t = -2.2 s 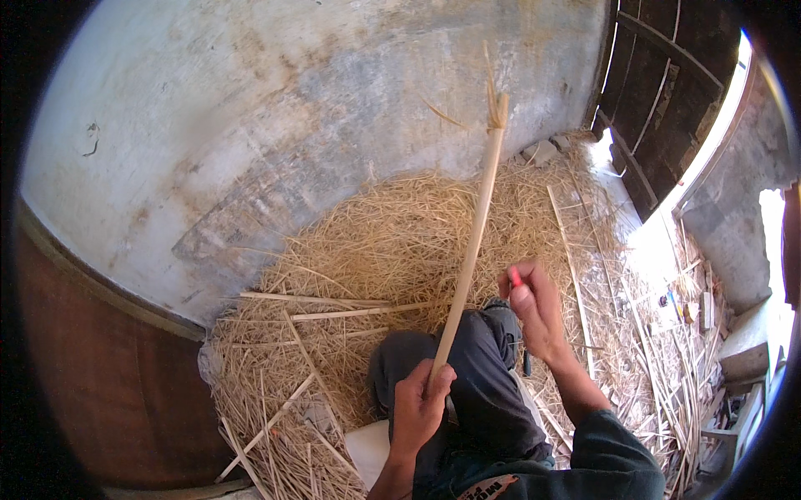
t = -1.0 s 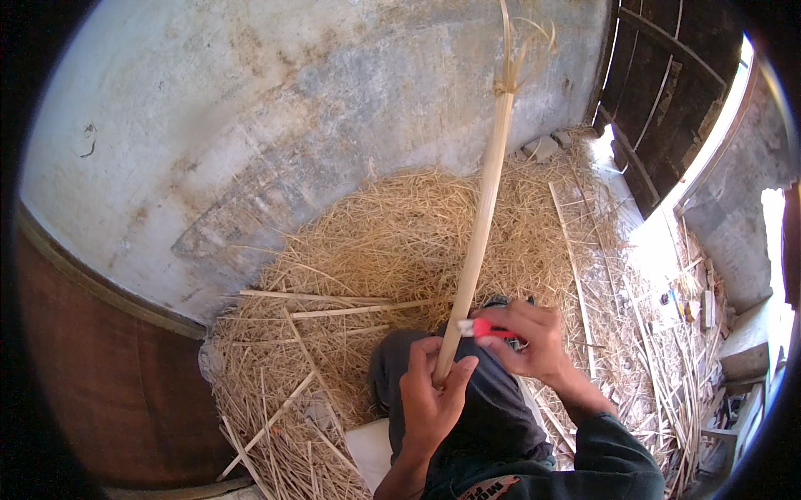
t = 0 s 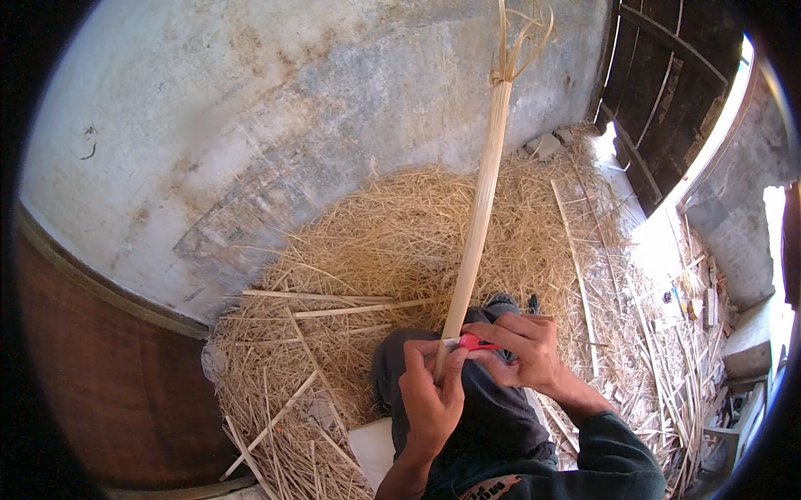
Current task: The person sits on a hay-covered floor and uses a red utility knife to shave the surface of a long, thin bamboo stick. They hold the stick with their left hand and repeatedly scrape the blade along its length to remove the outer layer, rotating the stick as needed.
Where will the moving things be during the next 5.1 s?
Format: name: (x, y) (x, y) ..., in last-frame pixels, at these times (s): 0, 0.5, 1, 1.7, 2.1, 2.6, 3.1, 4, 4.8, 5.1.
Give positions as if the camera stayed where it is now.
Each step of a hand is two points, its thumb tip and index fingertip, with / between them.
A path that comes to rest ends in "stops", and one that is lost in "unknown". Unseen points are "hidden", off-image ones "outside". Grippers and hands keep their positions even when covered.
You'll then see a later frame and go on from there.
long thin bamboo stick: (478, 230) (480, 235) (486, 291) (491, 303) (455, 265) (467, 239) (485, 232) (488, 275) (485, 290) (477, 259)
red utility knife: (476, 343) (476, 343) (524, 258) (539, 227) (513, 266) (480, 327) (476, 336) (523, 251) (537, 240) (500, 295)
left hand: (463, 348)/(442, 348) (461, 353)/(439, 355) (459, 379)/(443, 385) (458, 397)/(450, 399) (445, 369)/(454, 369) (456, 353)/(467, 349) (458, 348)/(459, 358) (458, 381)/(459, 390) (439, 385)/(458, 395) (427, 362)/(455, 356)
right hand: (472, 354)/(471, 330) (472, 352)/(473, 330) (513, 266)/(517, 250) (545, 213)/(525, 227) (512, 274)/(509, 267) (476, 337)/(474, 317) (473, 344)/(472, 325) (512, 255)/(515, 241) (543, 221)/(521, 236) (494, 303)/(493, 292)

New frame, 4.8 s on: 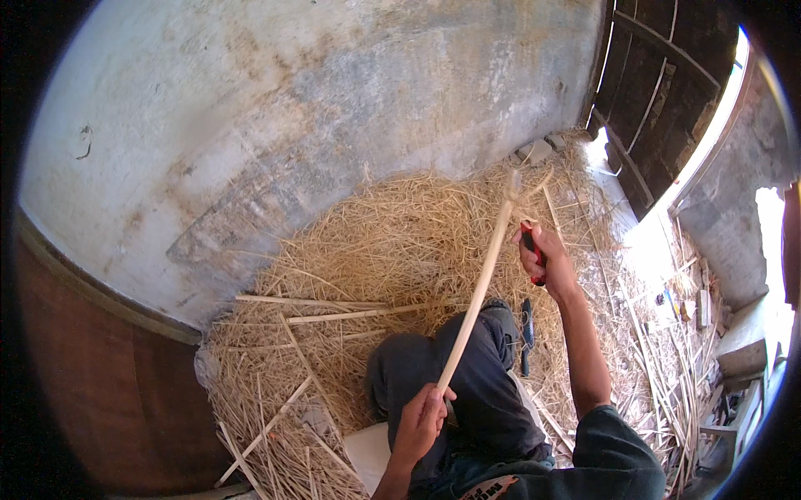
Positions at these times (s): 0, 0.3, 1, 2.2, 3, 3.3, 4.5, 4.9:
long thin bamboo stick: (479, 295) (471, 264) (470, 235) (477, 253) (463, 282) (474, 298) (464, 262) (475, 251)
red utility knife: (531, 245) (494, 300) (481, 341) (496, 292) (496, 246) (513, 231) (479, 338) (483, 335)
left hand: (436, 389)/(455, 399) (424, 366)/(451, 361) (453, 350)/(444, 336) (451, 361)/(441, 362) (440, 379)/(435, 380) (441, 397)/(434, 397) (432, 367)/(440, 386) (440, 364)/(439, 372)
right hand: (537, 226)/(515, 241) (489, 307)/(488, 296) (466, 347)/(469, 328) (482, 299)/(486, 284) (486, 251)/(489, 242) (505, 231)/(510, 226) (464, 349)/(468, 330) (465, 338)/(469, 321)

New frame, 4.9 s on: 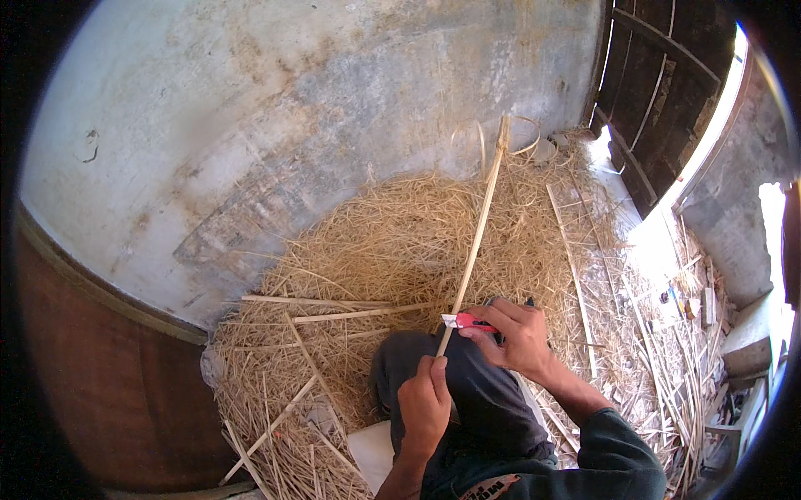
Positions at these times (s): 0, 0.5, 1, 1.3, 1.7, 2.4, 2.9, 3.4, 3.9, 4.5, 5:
long thin bamboo stick: (476, 247) (475, 263) (475, 285) (472, 286) (465, 288) (414, 265) (406, 259) (424, 260) (426, 253) (382, 278) (394, 293)
red utility knife: (472, 322) (496, 278) (513, 225) (508, 225) (508, 220) (548, 316) (542, 352) (546, 359) (546, 359) hidden hidden
dark machete: (530, 335) (530, 335) (530, 335) (530, 335) (530, 335) (530, 335) (530, 335) (530, 335) (536, 331) (597, 244) (452, 258)
left hand: (441, 360)/(440, 368) (439, 368)/(437, 381) (442, 388)/(440, 395) (442, 390)/(442, 398) (415, 382)/(420, 406) (396, 353)/(409, 377) (393, 355)/(403, 376) (400, 362)/(413, 381) (402, 356)/(415, 375) (353, 296)/(344, 297) (382, 291)/(378, 287)
right hand: (465, 334)/(469, 317) (482, 292)/(487, 277) (505, 230)/(512, 223) (499, 230)/(505, 223) (509, 217)/(502, 240) (544, 312)/(551, 319) (541, 350)/(555, 354) (521, 362)/(537, 355) (525, 352)/(529, 351) (602, 271)/(590, 284) (455, 290)/(444, 299)

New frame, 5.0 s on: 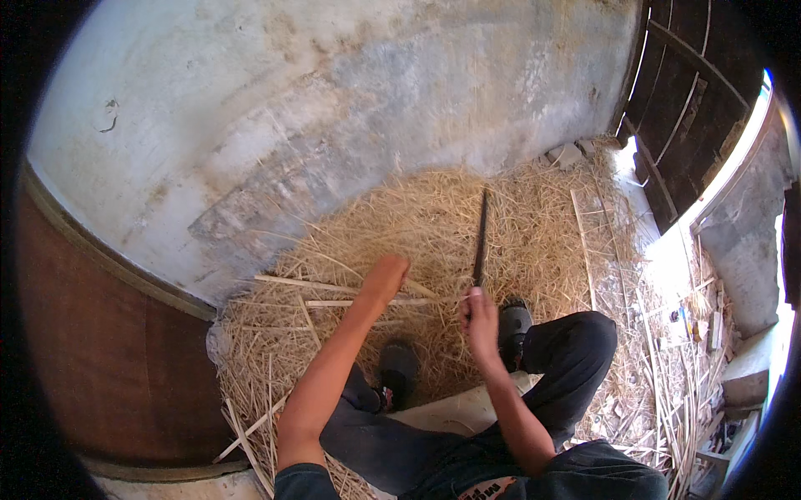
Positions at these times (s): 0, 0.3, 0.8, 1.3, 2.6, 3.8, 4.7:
long thin bamboo stick: (413, 285) (418, 279) (404, 293) (412, 289) (428, 290) (429, 286) (429, 294)
dark machete: (479, 256) (454, 319) (433, 310) (449, 310) (445, 305) (465, 301) (458, 319)
left hand: (402, 282)/(398, 278) (400, 276)/(397, 273) (388, 295)/(387, 290) (396, 288)/(392, 286) (413, 280)/(413, 283) (411, 285)/(411, 284) (401, 308)/(394, 310)
right hand: (477, 288)/(465, 296) (451, 323)/(454, 332) (429, 308)/(430, 310) (454, 323)/(447, 334) (452, 326)/(453, 341) (462, 301)/(462, 295) (455, 316)/(459, 320)

